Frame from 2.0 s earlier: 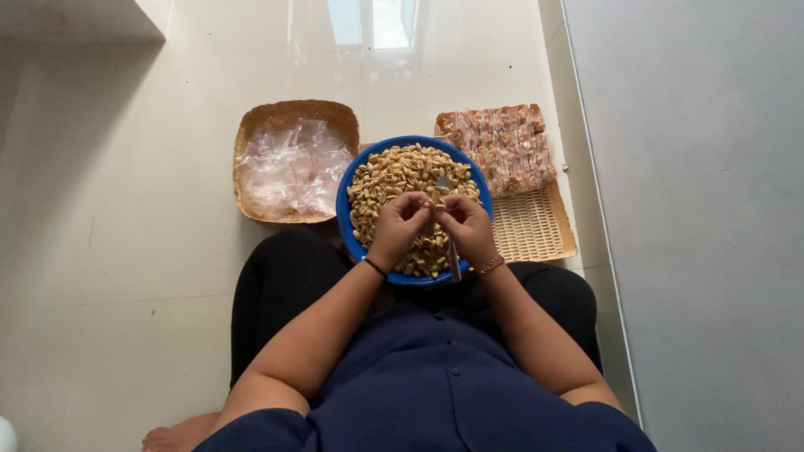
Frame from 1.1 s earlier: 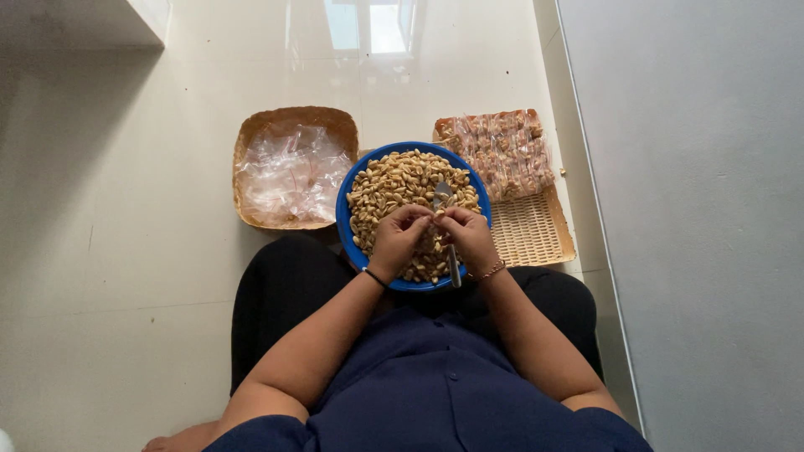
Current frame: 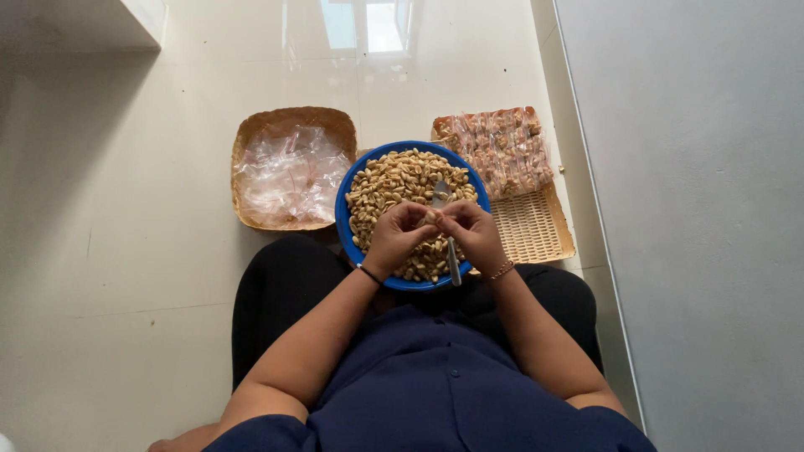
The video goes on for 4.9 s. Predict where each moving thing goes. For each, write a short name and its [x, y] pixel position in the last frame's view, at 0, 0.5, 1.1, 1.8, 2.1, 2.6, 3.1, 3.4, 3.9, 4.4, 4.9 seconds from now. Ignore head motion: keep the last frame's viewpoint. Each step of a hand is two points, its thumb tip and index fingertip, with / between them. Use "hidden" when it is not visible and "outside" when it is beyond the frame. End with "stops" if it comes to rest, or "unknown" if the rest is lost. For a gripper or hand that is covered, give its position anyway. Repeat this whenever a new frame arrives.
small clear plastic bag: [430, 220] [436, 215] [441, 226] [540, 188] [552, 200] [547, 196] stops
small clear plastic bag: hidden hidden hidden hidden hidden hidden hidden [315, 193] [301, 173] [388, 176] [421, 184]
left hand: [443, 228]/[436, 209] [438, 230]/[437, 212] [438, 237]/[441, 208] [371, 183]/[368, 170] [322, 168]/[320, 164] [309, 167]/[307, 165] [328, 202]/[328, 188] [331, 202]/[327, 205] [308, 179]/[301, 180] [389, 167]/[375, 173] [419, 177]/[407, 182]
right hand: [438, 217]/[440, 210] [436, 224]/[440, 203] [444, 231]/[449, 219] [547, 192]/[556, 192] [553, 206]/[560, 204] [552, 195]/[557, 196] [551, 196]/[557, 188] [552, 196]/[565, 183] [564, 193]/[575, 181] [474, 201]/[472, 191] [436, 207]/[430, 207]

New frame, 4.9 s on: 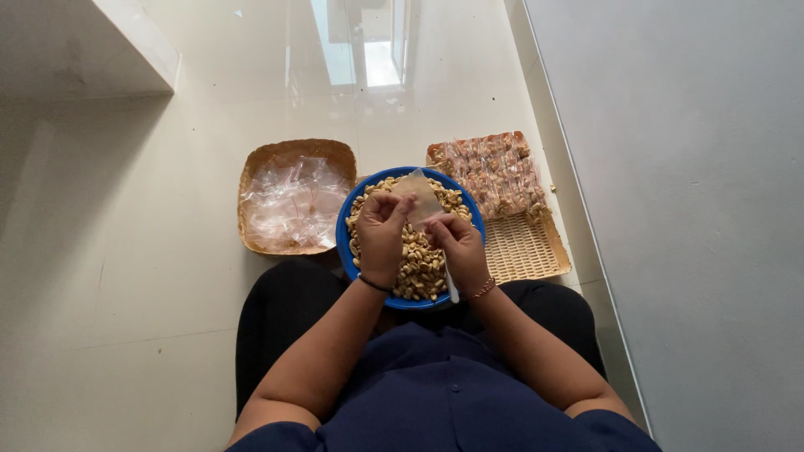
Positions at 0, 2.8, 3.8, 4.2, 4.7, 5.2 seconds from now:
metal spoon: [447, 261] [447, 261] [447, 261] [445, 250] [476, 241] [478, 229]
small clear plastic bag: [417, 200] [441, 235] [418, 251] [395, 239] [392, 238] [389, 234]
left hand: [415, 193]/[404, 198] outside/[524, 438] [433, 255]/[425, 242] [412, 237]/[405, 232] [406, 236]/[401, 229] [409, 232]/[395, 231]
right hand: [433, 221]/[428, 222] [458, 249]/[451, 249] [444, 255]/[432, 243] [466, 303]/[443, 280] [495, 250]/[487, 249] [503, 217]/[495, 225]

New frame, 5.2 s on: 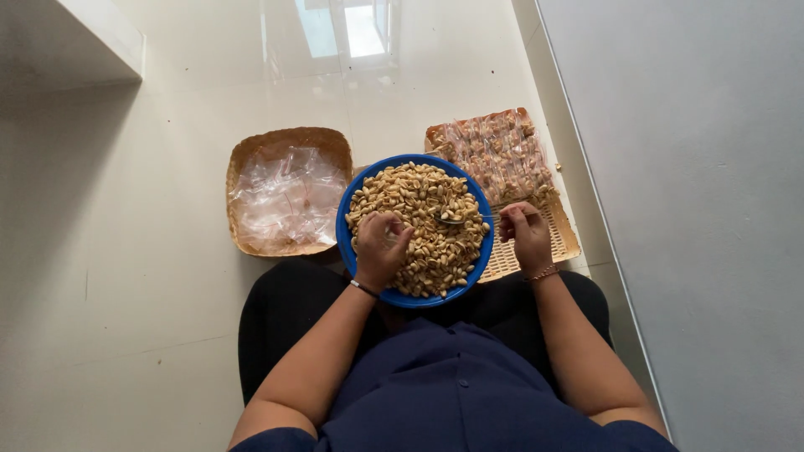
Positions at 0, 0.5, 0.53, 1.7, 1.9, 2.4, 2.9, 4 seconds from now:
metal spoon: [485, 218] [477, 223] [482, 221] [481, 206] [471, 212] [501, 203] [488, 220] [470, 209]
small clear plastic bag: [393, 231] [400, 228] [400, 228] [426, 215] [422, 216] [405, 219] [397, 212] [421, 208]
left hand: [414, 228]/[400, 228] [419, 223]/[408, 218] [419, 222]/[408, 218] [432, 227]/[424, 209] [429, 225]/[425, 206] [420, 214]/[412, 211] [421, 205]/[407, 204] [428, 217]/[418, 199]
right hand: [513, 206]/[503, 214] [498, 212]/[486, 218] [502, 211]/[490, 216] [494, 197]/[483, 201] [488, 203]/[477, 208] [528, 201]/[511, 199] [507, 212]/[494, 214] [485, 206]/[473, 205]

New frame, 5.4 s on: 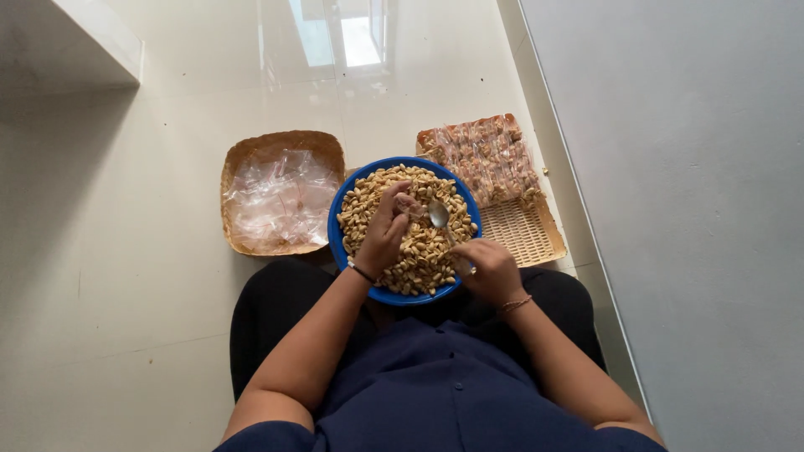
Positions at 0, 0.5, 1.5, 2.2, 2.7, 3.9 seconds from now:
metal spoon: [450, 239] [434, 250] stops
small clear plastic bag: [408, 207] [410, 222] [416, 252] [422, 252] [514, 206] [519, 205]
left hand: [403, 218]/[409, 185] [411, 230]/[414, 202] [413, 241]/[412, 222] [432, 265]/[428, 237] [396, 229]/[390, 206] [357, 214]/[354, 207]
right hand: [454, 259]/[452, 250] [438, 252]/[432, 241] [428, 242]/[426, 246] [434, 245]/[434, 241] [520, 206]/[519, 207] [563, 281]/[555, 276]

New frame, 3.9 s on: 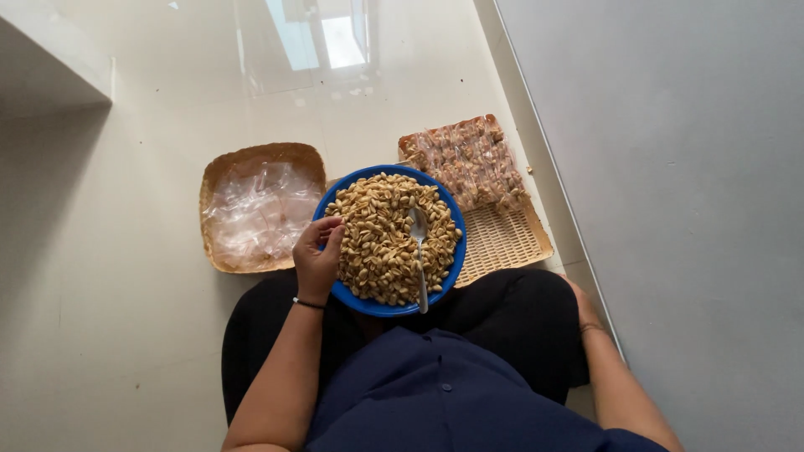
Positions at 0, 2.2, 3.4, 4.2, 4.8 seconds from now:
left hand: [342, 226]/[339, 219] [324, 220]/[320, 215] [281, 215]/[268, 208] [321, 258]/[316, 236] [303, 195]/[315, 176]
right hand: [555, 279]/[546, 274] outside [549, 280]/[545, 273] [557, 263]/[567, 280] [527, 254]/[526, 253]

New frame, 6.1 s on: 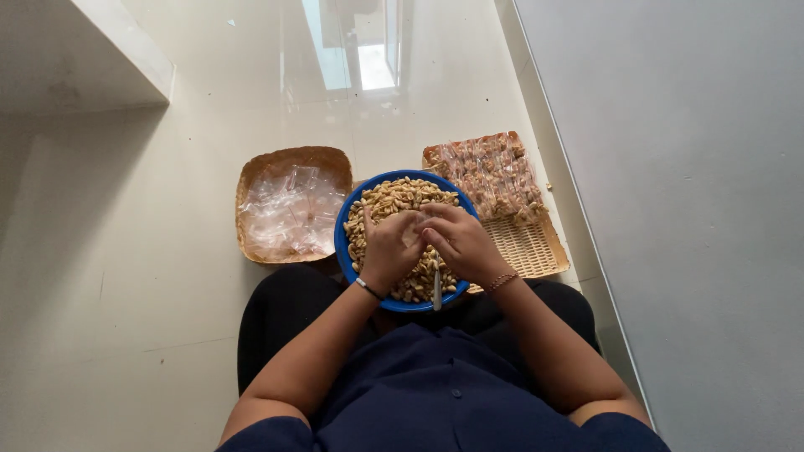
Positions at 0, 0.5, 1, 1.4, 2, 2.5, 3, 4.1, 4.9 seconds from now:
metal spoon: [437, 265] [437, 265] [438, 259] [463, 245] [469, 227] [490, 206] [464, 203] [496, 209] [503, 213]
small clear plastic bag: [412, 232] [407, 244] [377, 238] [378, 239] [392, 234] [407, 223] [420, 224] [403, 222] [414, 226]
left hand: [430, 231]/[421, 224] [427, 241]/[416, 237] [401, 232]/[387, 235] [402, 234]/[392, 235] [413, 231]/[402, 232] [419, 223]/[407, 225] [421, 226]/[415, 222] [422, 219]/[410, 223] [428, 228]/[414, 227]
right hand: [427, 231]/[421, 233] [422, 257]/[416, 246] [437, 297]/[433, 293] [473, 254]/[474, 251] [507, 208]/[493, 218] [536, 178]/[523, 192] [481, 176]/[478, 191] [523, 193]/[513, 203] [545, 192]/[527, 205]

